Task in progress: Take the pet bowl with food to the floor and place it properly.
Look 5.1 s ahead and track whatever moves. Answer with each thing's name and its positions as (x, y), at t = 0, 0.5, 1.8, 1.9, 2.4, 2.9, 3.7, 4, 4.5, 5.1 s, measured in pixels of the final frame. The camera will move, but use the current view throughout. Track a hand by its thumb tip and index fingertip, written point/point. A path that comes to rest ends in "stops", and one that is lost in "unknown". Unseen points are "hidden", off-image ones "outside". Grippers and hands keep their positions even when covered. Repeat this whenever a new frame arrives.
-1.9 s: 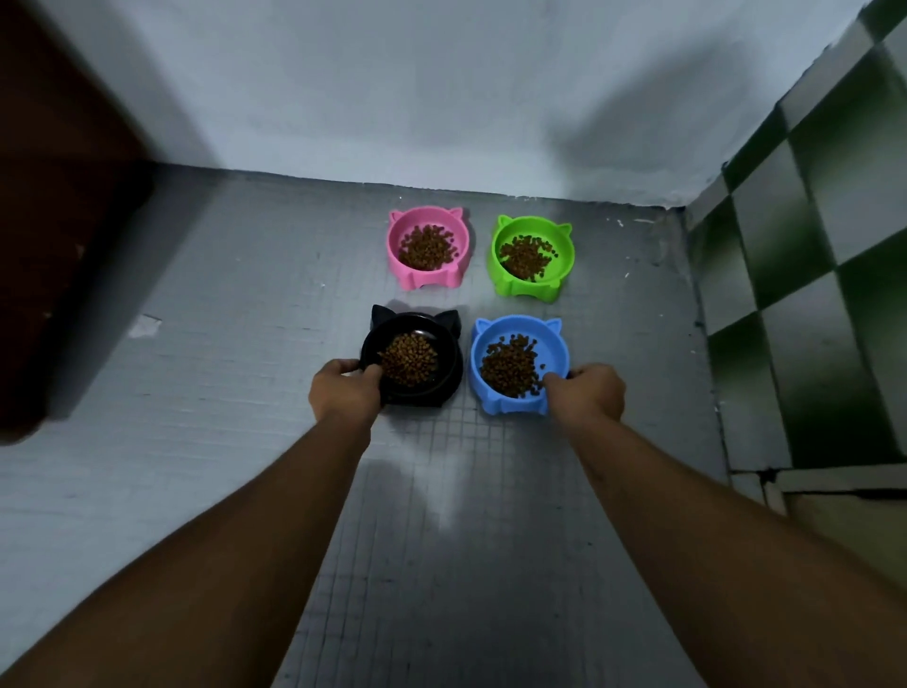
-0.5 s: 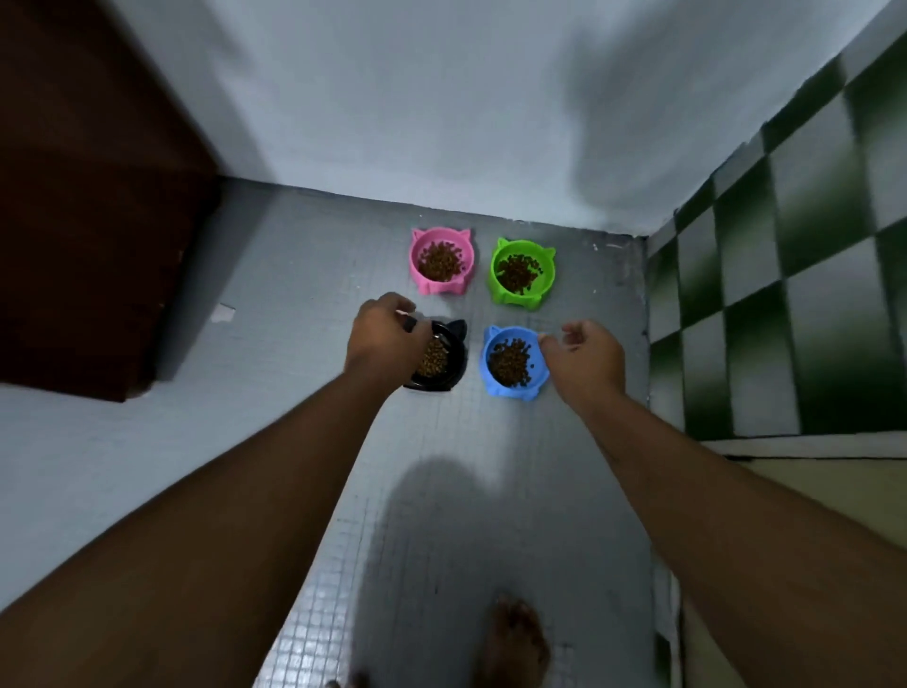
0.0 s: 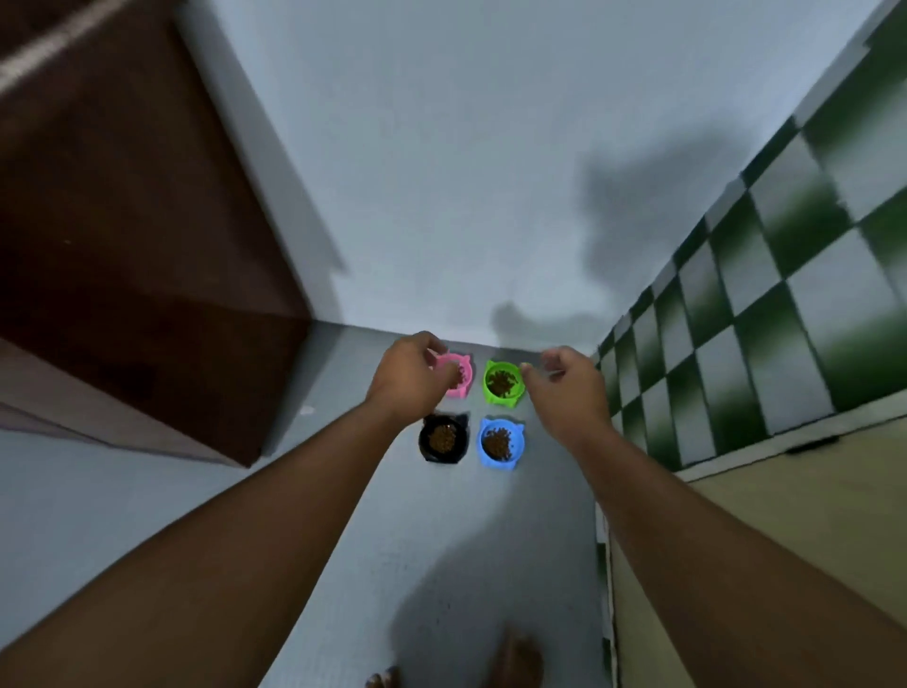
left hand: (454, 360)/(443, 351) (526, 523)/(513, 506) unknown
right hand: (524, 364)/(537, 359) (671, 560)/(686, 532) unknown

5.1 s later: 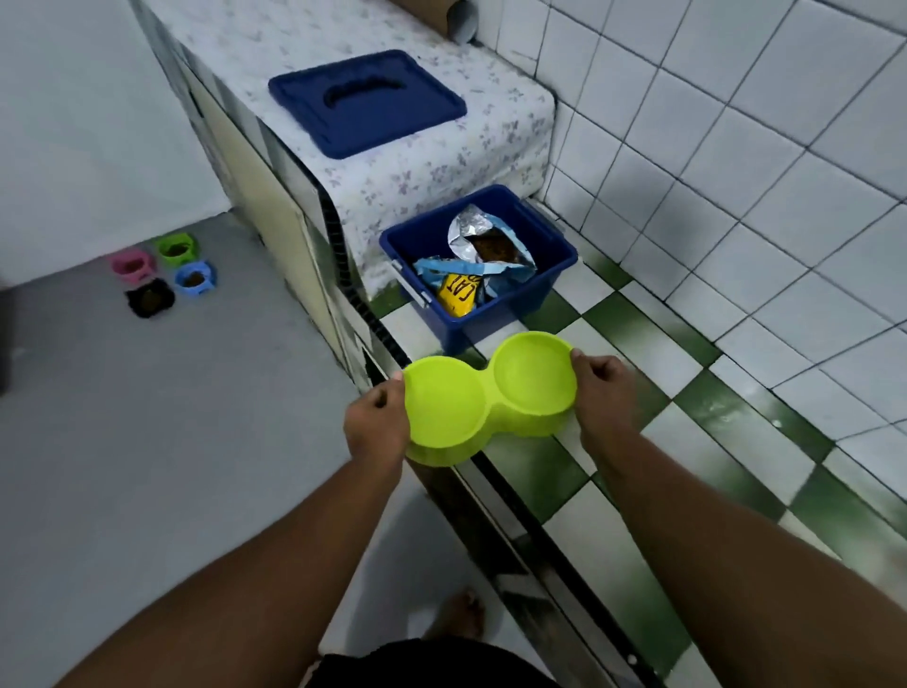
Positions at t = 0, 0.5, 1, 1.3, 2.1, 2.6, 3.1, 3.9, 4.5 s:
lime green double pet bowl: (489, 394) (278, 417) (88, 349) (30, 280) outside outside (19, 242) (76, 304) (83, 306)
left hand: (395, 373)/(407, 404) (160, 392)/(182, 410) outside outside outside outside outside (62, 319)/(67, 325) (73, 321)/(84, 329)
right hand: (576, 352)/(573, 368) (377, 368)/(382, 384) (184, 288)/(197, 303) (114, 223)/(120, 232) (3, 122)/(13, 130) outside (30, 209)/(28, 206) (77, 280)/(69, 279) (82, 286)/(75, 282)

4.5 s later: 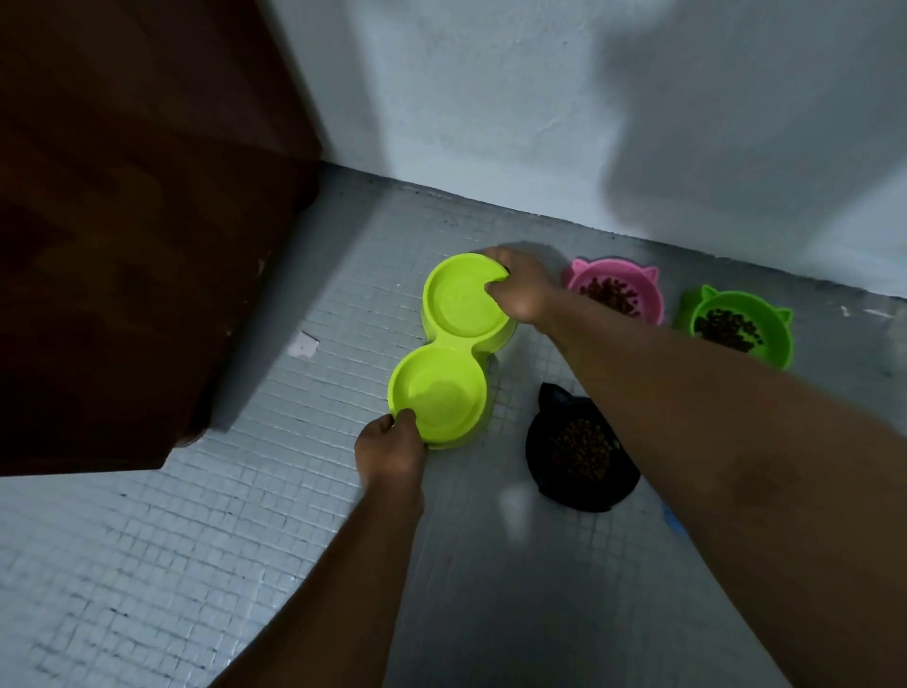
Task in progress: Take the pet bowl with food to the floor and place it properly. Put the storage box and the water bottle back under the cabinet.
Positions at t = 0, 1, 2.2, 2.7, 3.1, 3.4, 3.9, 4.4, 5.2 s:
lime green double pet bowl: (455, 348) (465, 379) stops

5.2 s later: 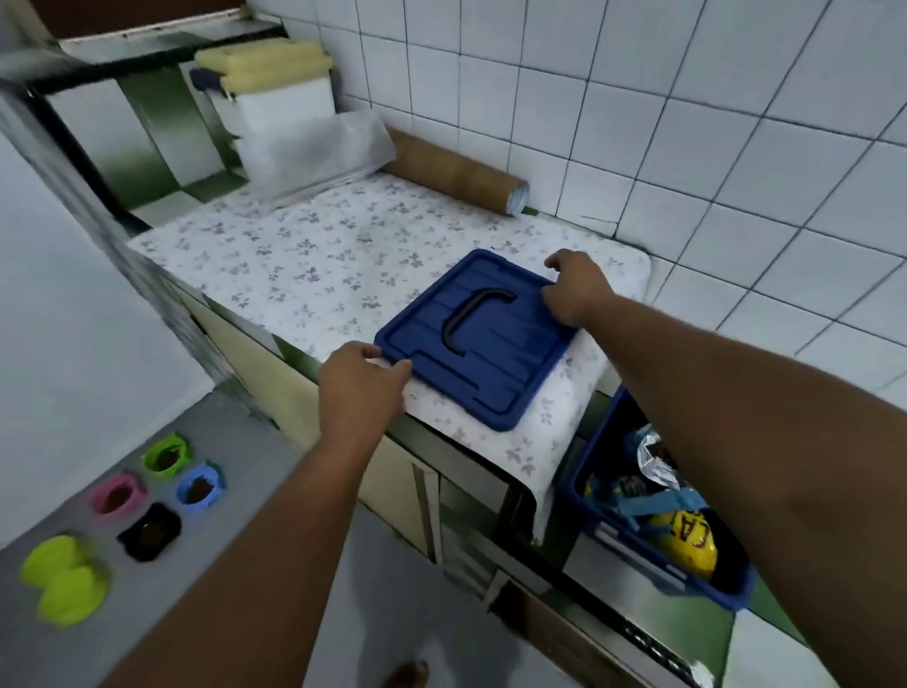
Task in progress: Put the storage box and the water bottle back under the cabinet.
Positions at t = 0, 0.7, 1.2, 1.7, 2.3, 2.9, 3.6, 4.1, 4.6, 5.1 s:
blue lid with black handle: (482, 335) (547, 338) (698, 409) (683, 464) (669, 472) stops
left hand: (409, 355)/(380, 352) (452, 342)/(441, 353) (610, 425)/(582, 430) (611, 502)/(592, 506) (597, 507)/(574, 506) (593, 506)/(567, 501) (595, 503)/(565, 499) (605, 506)/(599, 521) (625, 540)/(613, 536) (625, 530)/(621, 529)
right hand: (550, 290)/(550, 260) (634, 289)/(628, 274) (787, 346)/(759, 339) (738, 386)/(715, 378) (728, 397)/(707, 388) (716, 396)/(704, 393) (710, 407)/(714, 403) (710, 405)/(707, 387) (719, 404)/(709, 393) (726, 403)/(706, 397)

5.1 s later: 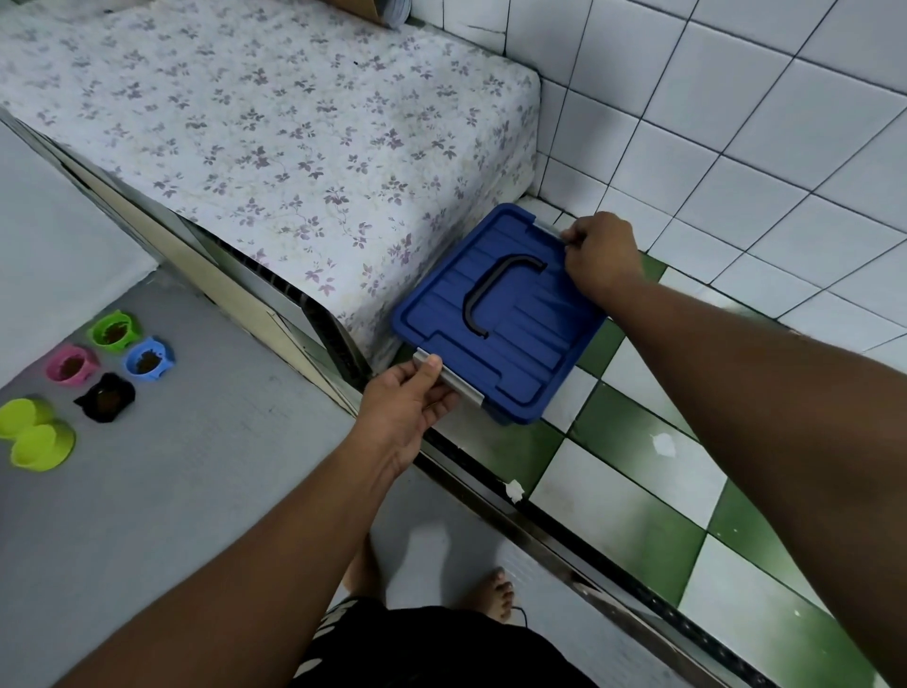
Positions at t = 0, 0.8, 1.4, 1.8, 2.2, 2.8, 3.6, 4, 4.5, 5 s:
blue lid with black handle: (505, 308) (504, 310) (509, 309) (509, 311) (507, 319) (449, 428) outside (401, 667) (458, 538) (474, 499)
blue storage box: (502, 348) (500, 349) (502, 347) (502, 347) (503, 351) (466, 441) outside (411, 646) (459, 536) (474, 500)
left hand: (440, 360)/(443, 362) (458, 357)/(445, 358) (435, 357)/(437, 357) (449, 348)/(443, 355) (436, 348)/(432, 349) (414, 357)/(425, 336) (340, 528)/(359, 487) (375, 549)/(391, 520) (444, 496)/(447, 466) (467, 465)/(472, 438)
right hand: (581, 245)/(567, 240) (536, 260)/(565, 240) (536, 260)/(567, 238) (536, 260)/(567, 241) (581, 249)/(581, 251) (620, 395)/(621, 395) outside/(526, 687) (509, 649)/(512, 645) (513, 546)/(515, 539) (517, 516)/(521, 499)

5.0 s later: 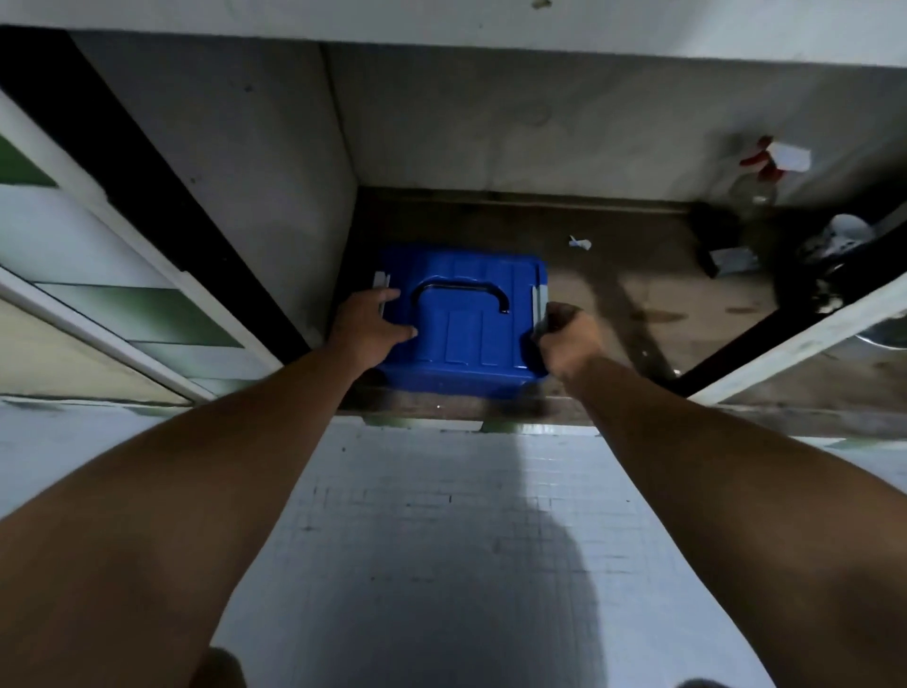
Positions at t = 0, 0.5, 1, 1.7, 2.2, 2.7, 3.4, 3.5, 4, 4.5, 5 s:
blue lid with black handle: (462, 312) (456, 291) (497, 247) (497, 247) (497, 247) (497, 247) hidden hidden hidden hidden hidden
blue storage box: (462, 335) (456, 314) (496, 284) (496, 284) (496, 284) (496, 284) hidden hidden hidden hidden hidden
left hand: (414, 332)/(397, 291) (413, 315)/(392, 276) (438, 288)/(418, 255) (490, 171)/(471, 150) unknown
right hand: (546, 350)/(534, 324) (534, 312)/(534, 285) (527, 291)/(549, 261) (637, 144)/(621, 107) unknown

